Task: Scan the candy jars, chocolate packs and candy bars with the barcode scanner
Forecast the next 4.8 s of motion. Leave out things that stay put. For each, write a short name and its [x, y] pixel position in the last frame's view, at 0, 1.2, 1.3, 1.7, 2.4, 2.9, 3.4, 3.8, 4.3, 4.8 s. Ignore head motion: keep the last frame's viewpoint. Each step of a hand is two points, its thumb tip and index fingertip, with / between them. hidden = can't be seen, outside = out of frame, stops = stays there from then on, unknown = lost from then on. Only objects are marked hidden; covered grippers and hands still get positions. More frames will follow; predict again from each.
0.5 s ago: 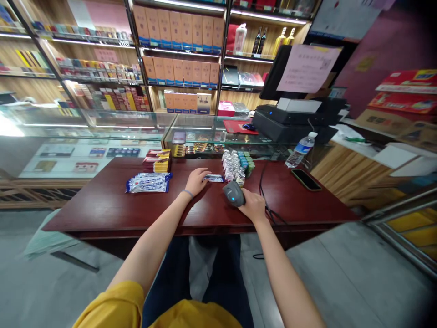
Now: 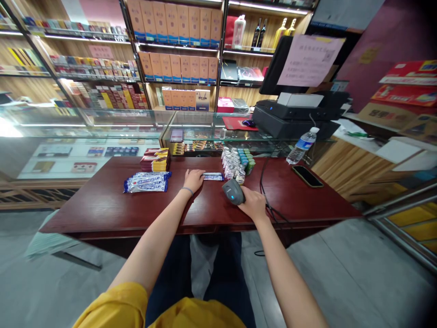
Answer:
gray handheld barcode scanner: [234, 192] [234, 195] [232, 195] [231, 192] [210, 195] [210, 196] [209, 196] [218, 192] [231, 194] [231, 195]
blue and white candy bar: [212, 174] [209, 168] [208, 168] [197, 169] [149, 184] [151, 185] [150, 186] hidden hidden hidden
left hand: [204, 176]/[206, 173] [199, 171]/[202, 171] [199, 171]/[201, 171] [188, 173]/[190, 171] [142, 189]/[143, 188] [142, 192]/[145, 188] [144, 192]/[146, 185] [158, 185]/[161, 177] [201, 182]/[204, 174] [204, 182]/[207, 179]
right hand: [238, 196]/[239, 189] [239, 199]/[238, 189] [239, 199]/[238, 188] [235, 196]/[235, 188] [215, 199]/[214, 190] [214, 199]/[214, 191] [214, 199]/[214, 191] [223, 197]/[223, 189] [236, 198]/[237, 189] [235, 198]/[236, 190]

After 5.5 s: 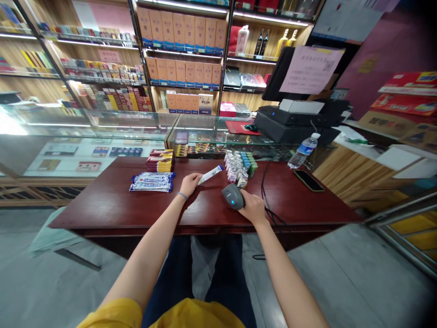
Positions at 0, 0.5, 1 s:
blue and white candy bar: [211, 174] [211, 175] [195, 169]
left hand: [201, 176]/[203, 177] [201, 176]/[203, 177] [185, 174]/[188, 173]

